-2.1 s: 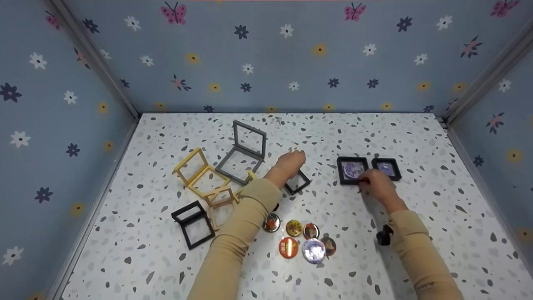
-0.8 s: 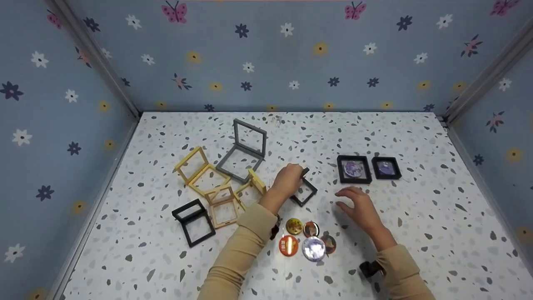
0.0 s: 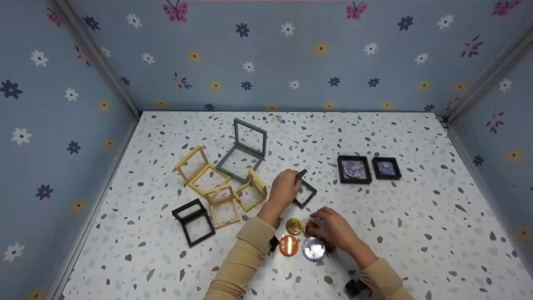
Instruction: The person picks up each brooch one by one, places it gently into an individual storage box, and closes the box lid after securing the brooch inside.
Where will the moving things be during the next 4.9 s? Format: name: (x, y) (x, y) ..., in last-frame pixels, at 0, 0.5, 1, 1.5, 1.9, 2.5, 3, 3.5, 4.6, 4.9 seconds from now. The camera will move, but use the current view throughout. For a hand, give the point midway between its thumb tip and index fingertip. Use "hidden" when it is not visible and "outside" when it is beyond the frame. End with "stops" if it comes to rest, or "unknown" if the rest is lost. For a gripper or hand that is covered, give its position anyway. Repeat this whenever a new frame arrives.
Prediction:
brown and white round brooch: (311, 228) (310, 228) (311, 228) (311, 226) (312, 225) (313, 207) (308, 194) (303, 191) stops
right hand: (304, 220) (300, 223) (302, 226) (303, 224) (304, 224) (302, 205) (299, 191) (293, 187) (295, 185) (302, 184)

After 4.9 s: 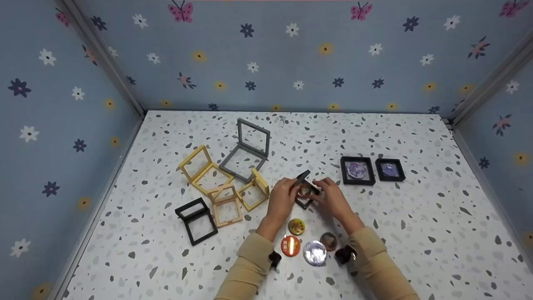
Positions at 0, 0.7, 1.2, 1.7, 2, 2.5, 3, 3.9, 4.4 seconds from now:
left hand: (293, 179) (293, 180) (295, 182) (302, 191) (303, 196) (300, 199) (300, 195) (286, 183) (257, 170)
right hand: (305, 185) (308, 189) (308, 190) (309, 190) (309, 190) (308, 190) (308, 190) (305, 192) (303, 196)

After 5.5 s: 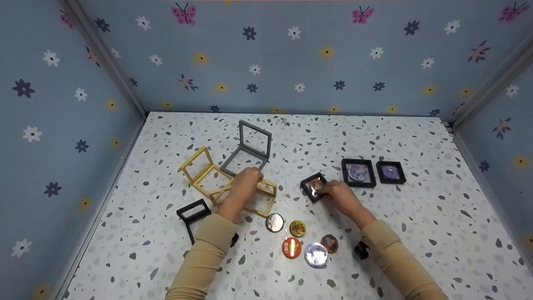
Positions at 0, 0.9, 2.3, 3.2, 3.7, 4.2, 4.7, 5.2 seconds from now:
small black display box: (315, 187) (321, 175) (324, 169) stops
brown and white round brooch: (316, 187) (321, 175) (324, 169) stops
small yellow display box: (263, 197) (270, 201) (278, 202) stops
left hand: (253, 177) (256, 184) (264, 186) stops
right hand: (313, 189) (317, 179) (318, 172) (313, 212) (320, 232) (319, 238) stops

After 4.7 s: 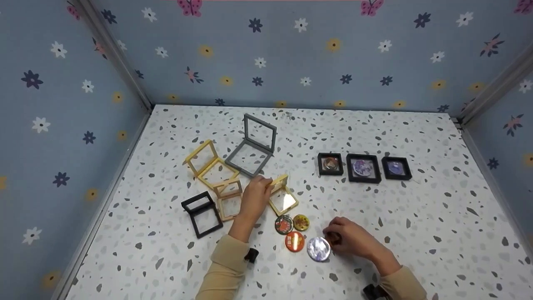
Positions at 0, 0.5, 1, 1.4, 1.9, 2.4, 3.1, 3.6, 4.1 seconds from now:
dark brown round brooch: (333, 238) (332, 236) (328, 227) (315, 219) (305, 209) (291, 203) (282, 200) stops
right hand: (321, 236) (322, 232) (316, 222) (305, 214) (293, 203) (280, 199) (271, 195) stops

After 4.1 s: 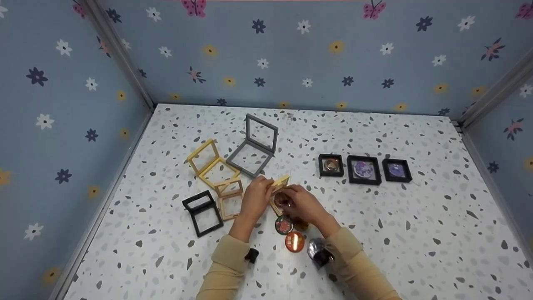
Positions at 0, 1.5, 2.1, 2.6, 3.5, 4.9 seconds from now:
left hand: (268, 180) (276, 190) (280, 201) (280, 205) (278, 204) (253, 179)
right hand: (275, 195) (286, 198) (286, 199) (285, 197) (285, 198) (279, 205)

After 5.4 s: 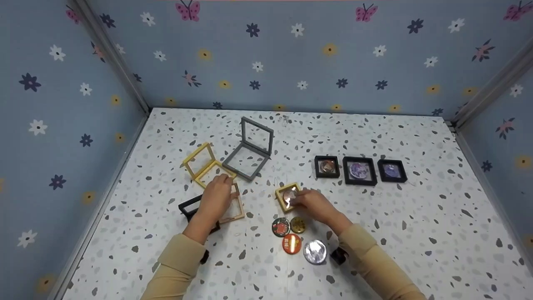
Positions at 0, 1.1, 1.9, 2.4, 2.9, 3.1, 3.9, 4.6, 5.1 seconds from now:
small yellow display box: (290, 197) (318, 200) (336, 205) (350, 207) (361, 207) (366, 207) (388, 207) (399, 206) (399, 206)
dark brown round brooch: (290, 197) (318, 200) (336, 204) (350, 206) (361, 206) (367, 206) (388, 206) (399, 206) (399, 205)
small beige display box: (231, 203) (231, 204) (244, 205) (254, 205) (260, 204) (263, 205) (269, 204) stops
left hand: (229, 183) (216, 187) (231, 188) (241, 186) (247, 187) (249, 186) (255, 184) stops
right hand: (286, 202) (315, 204) (332, 211) (344, 212) (357, 213) (363, 212) (386, 211) (395, 211) (393, 210)

